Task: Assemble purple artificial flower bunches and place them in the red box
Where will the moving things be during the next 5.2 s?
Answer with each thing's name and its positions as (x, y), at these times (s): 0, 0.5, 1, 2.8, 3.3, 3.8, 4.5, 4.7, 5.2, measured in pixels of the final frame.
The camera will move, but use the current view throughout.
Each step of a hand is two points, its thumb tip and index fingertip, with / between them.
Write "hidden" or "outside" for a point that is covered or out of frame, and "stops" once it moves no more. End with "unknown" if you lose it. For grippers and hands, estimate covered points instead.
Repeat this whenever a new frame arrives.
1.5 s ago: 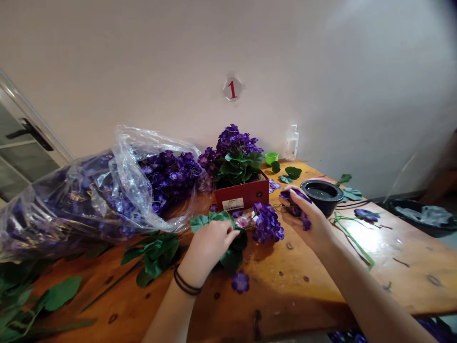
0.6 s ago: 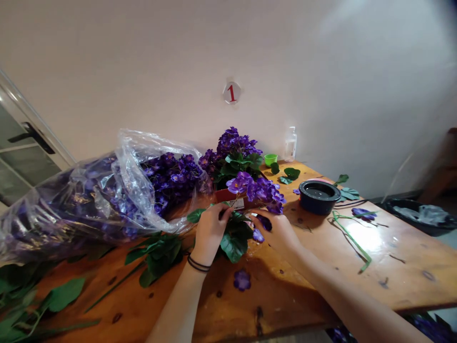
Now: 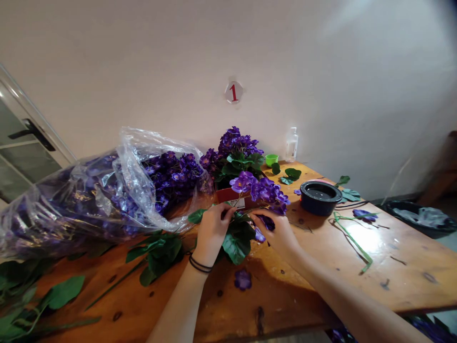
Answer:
purple flower bunch with green leaves: (243, 212) (243, 212) (250, 218) (249, 224) (248, 223) (249, 224) (249, 226) stops
purple flower sprig: (267, 223) (267, 224) (269, 221) (316, 177) (348, 150) (349, 150) (287, 180) (271, 198) (273, 200)
left hand: (233, 209)/(234, 211) (234, 209)/(234, 211) (247, 220)/(246, 219) (246, 223)/(243, 225) (245, 223)/(242, 226) (244, 224)/(241, 224) (247, 225)/(243, 228) (247, 226)/(247, 228) (245, 220)/(248, 222)
right hand: (254, 216)/(249, 214) (253, 218)/(249, 218) (260, 214)/(254, 214) (310, 176)/(315, 183) (347, 138)/(342, 146) (337, 145)/(336, 155) (282, 164)/(282, 176) (263, 187)/(265, 197) (267, 191)/(267, 199)

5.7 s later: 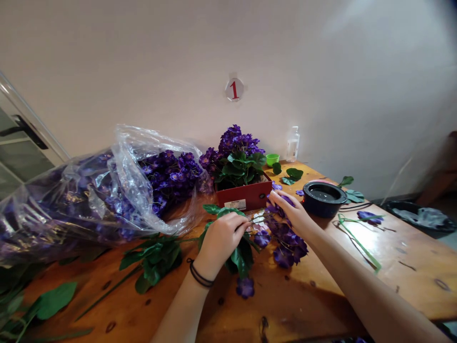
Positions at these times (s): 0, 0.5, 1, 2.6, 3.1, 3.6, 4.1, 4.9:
purple flower sprig: hidden hidden hidden hidden hidden hidden (171, 191) (266, 198)
left hand: (248, 224)/(250, 226) (245, 226)/(246, 226) (244, 223)/(244, 225) (189, 203)/(185, 199) (162, 181)/(170, 180) (187, 213)/(182, 211) (167, 187)/(173, 191) (258, 212)/(258, 214)
right hand: (271, 193)/(271, 202) (266, 197)/(271, 209) (259, 215)/(262, 206) (274, 190)/(272, 192) (274, 191)/(273, 194) (271, 195)/(270, 196) (271, 196)/(269, 197) (269, 203)/(269, 197)

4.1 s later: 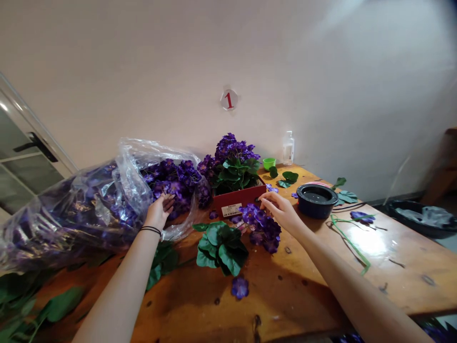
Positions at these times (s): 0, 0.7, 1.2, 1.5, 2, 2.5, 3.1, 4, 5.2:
purple flower sprig: (171, 197) (255, 202) (253, 203) (263, 209) (268, 211) (260, 224) (269, 213) (298, 196) (313, 182)
left hand: (167, 194)/(173, 198) (246, 214)/(248, 217) (241, 217)/(240, 215) (248, 212)/(249, 223) (261, 221)/(258, 235) (260, 226)/(249, 235) (255, 219)/(251, 236) (227, 238)/(229, 242) (227, 237)/(228, 239)
right hand: (262, 200)/(261, 200) (258, 205)/(259, 201) (260, 204)/(261, 201) (255, 231)/(245, 210) (268, 214)/(267, 202) (253, 237)/(264, 218) (260, 213)/(256, 196) (284, 185)/(294, 192) (306, 182)/(312, 187)

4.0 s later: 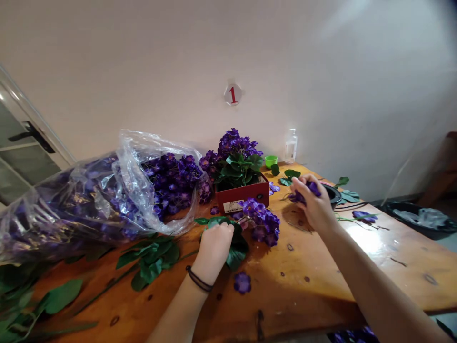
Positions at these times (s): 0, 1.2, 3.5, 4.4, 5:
purple flower sprig: (306, 192) (317, 179) (341, 162) (272, 199) (273, 202)
left hand: (230, 233)/(232, 237) (230, 232)/(231, 235) (236, 225)/(234, 227) (242, 229)/(240, 232) (243, 229)/(240, 232)
right hand: (292, 181)/(301, 188) (309, 180)/(315, 185) (341, 145)/(346, 156) (262, 191)/(265, 198) (260, 194)/(263, 201)

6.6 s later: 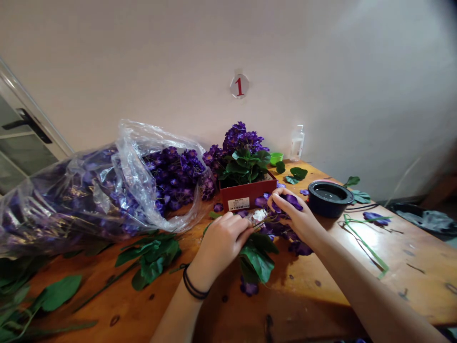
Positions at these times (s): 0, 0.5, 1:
purple flower sprig: (288, 204) (274, 209) (275, 215)
right hand: (273, 194)/(274, 201) (264, 221)/(267, 203) (265, 222)/(268, 209)

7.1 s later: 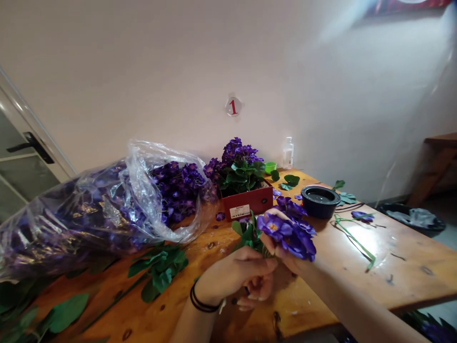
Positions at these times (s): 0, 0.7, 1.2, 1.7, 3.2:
purple flower sprig: (287, 235) (288, 263) (313, 253) (323, 176) (319, 177)
left hand: (277, 262)/(262, 295) (254, 235)/(251, 238) (245, 230)/(250, 222) (243, 225)/(242, 229) (249, 230)/(247, 234)
right hand: (266, 246)/(257, 226) (272, 255)/(274, 262) (314, 243)/(306, 246) (312, 175)/(318, 180) (312, 176)/(317, 181)

